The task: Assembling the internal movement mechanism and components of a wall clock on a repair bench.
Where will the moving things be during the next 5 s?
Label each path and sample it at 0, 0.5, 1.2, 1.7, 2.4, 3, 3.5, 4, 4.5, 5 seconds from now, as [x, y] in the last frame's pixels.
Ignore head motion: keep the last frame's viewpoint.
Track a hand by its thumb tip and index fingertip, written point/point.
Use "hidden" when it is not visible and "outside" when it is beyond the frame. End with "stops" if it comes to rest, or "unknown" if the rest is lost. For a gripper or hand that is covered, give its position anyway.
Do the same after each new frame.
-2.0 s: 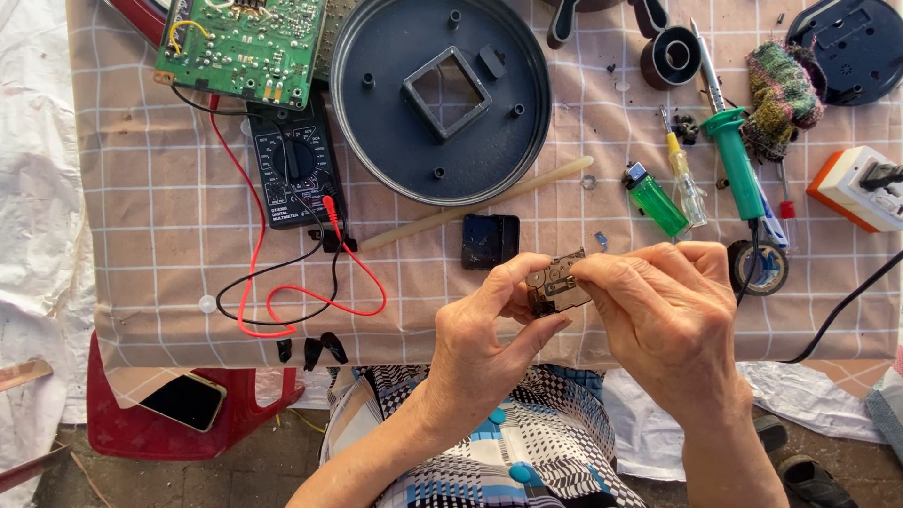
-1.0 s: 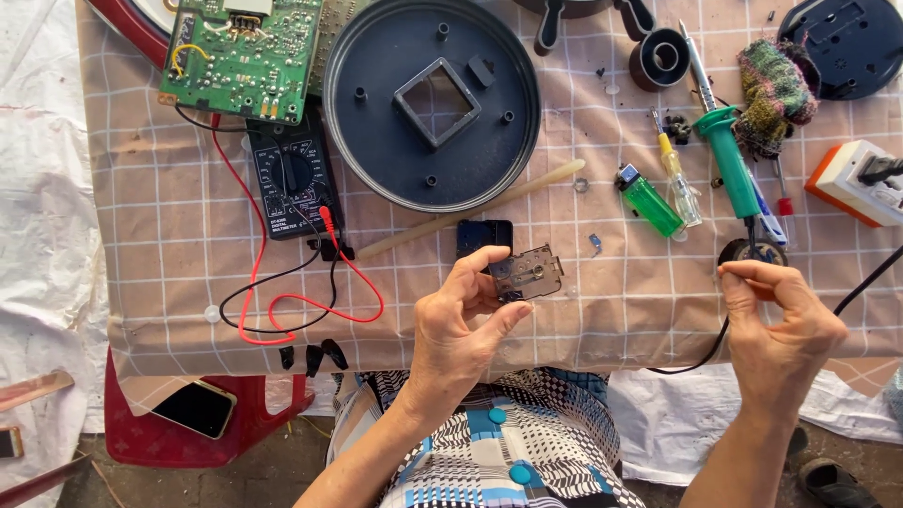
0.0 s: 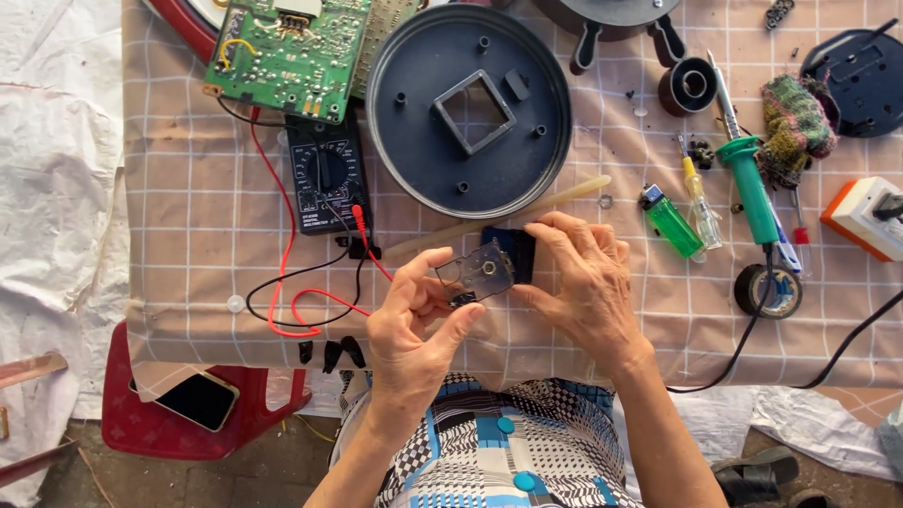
translucent smoky plastic movement plate: [476, 274] [511, 298] [516, 287] [541, 298] [558, 321] [537, 337] [554, 338] [551, 341] [558, 309] [606, 291]
black square clock movement case: [512, 254] [593, 277] [590, 278] [614, 305] [654, 335] [569, 337] [587, 335] [583, 341] [579, 298] [614, 293]
small clear plastic bracket: [526, 295] [510, 299] [518, 288] [547, 300] hidden hidden hidden hidden hidden hidden
left hand: [480, 310]/[444, 252] [504, 333]/[484, 265] [516, 312]/[499, 262] [542, 322]/[529, 259] [558, 339]/[558, 272] [528, 328]/[560, 285] [540, 313]/[578, 283] [541, 319]/[577, 283] [541, 278]/[569, 257] [571, 266]/[563, 303]
right hand: [507, 292]/[528, 231] [569, 314]/[616, 239] [575, 308]/[613, 246] [596, 348]/[647, 278] [613, 407]/[660, 280] [567, 402]/[574, 313] [588, 396]/[600, 311] [581, 404]/[590, 322] [563, 334]/[583, 282] [624, 286]/[610, 290]

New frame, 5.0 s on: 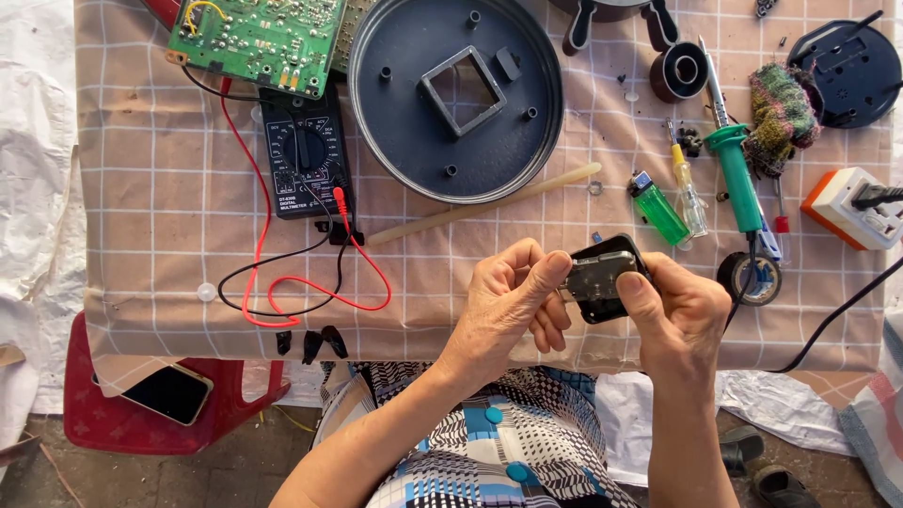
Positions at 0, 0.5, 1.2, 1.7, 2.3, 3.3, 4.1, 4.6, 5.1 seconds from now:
translucent smoky plastic movement plate: [597, 278] [582, 264] [536, 220] [599, 180] [590, 182] stops
black square clock movement case: [608, 279] [586, 265] [607, 243] [665, 232] [615, 237] [681, 256] [669, 262] [595, 249] [610, 248]
left hand: [566, 251]/[555, 290] [549, 240]/[543, 279] [531, 208]/[527, 240] [621, 178]/[598, 187] [609, 209]/[616, 209] [669, 84]/[662, 104] [679, 276]/[672, 241] [588, 242]/[583, 225] [604, 243]/[585, 213]
right hand: [617, 272]/[602, 276] [625, 251]/[585, 267] [645, 234]/[620, 222] [708, 235]/[686, 219] [651, 265]/[655, 245] [720, 238]/[721, 229] [720, 255]/[715, 264] [626, 259]/[635, 251] [655, 255]/[663, 242]

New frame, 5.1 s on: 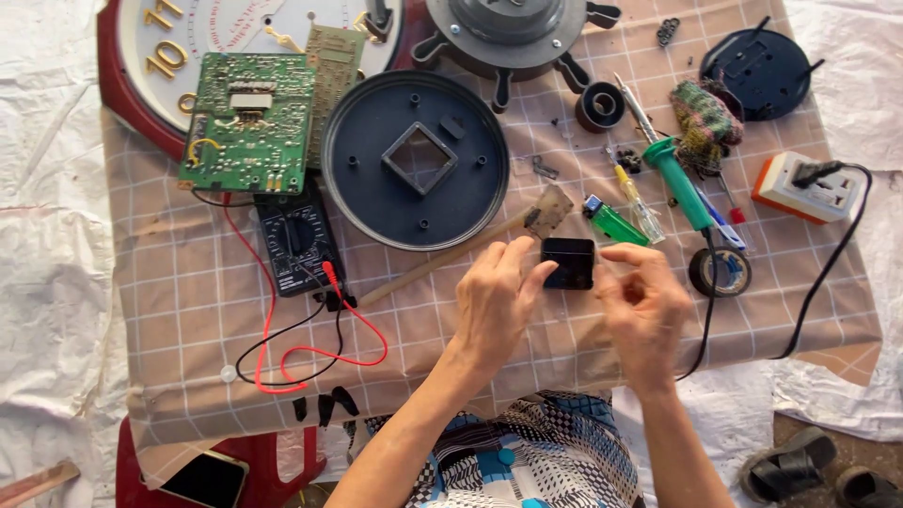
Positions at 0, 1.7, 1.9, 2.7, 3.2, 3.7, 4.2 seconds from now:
translucent smoky plastic movement plate: [547, 210] [547, 210] [547, 210] [547, 210] [547, 210] [529, 216] [519, 259]
black square clock movement case: [567, 264] [567, 264] [567, 264] [567, 264] [567, 264] [567, 264] [526, 270]
large round dark cover with square hole: [415, 159] [441, 97] [386, 157] [331, 138] [367, 154] stops
left hand: [554, 265]/[533, 242] [336, 165]/[311, 94] [286, 208]/[260, 150] [229, 161]/[208, 114] [520, 237]/[509, 213] [523, 217]/[524, 209] [512, 248]/[515, 241]

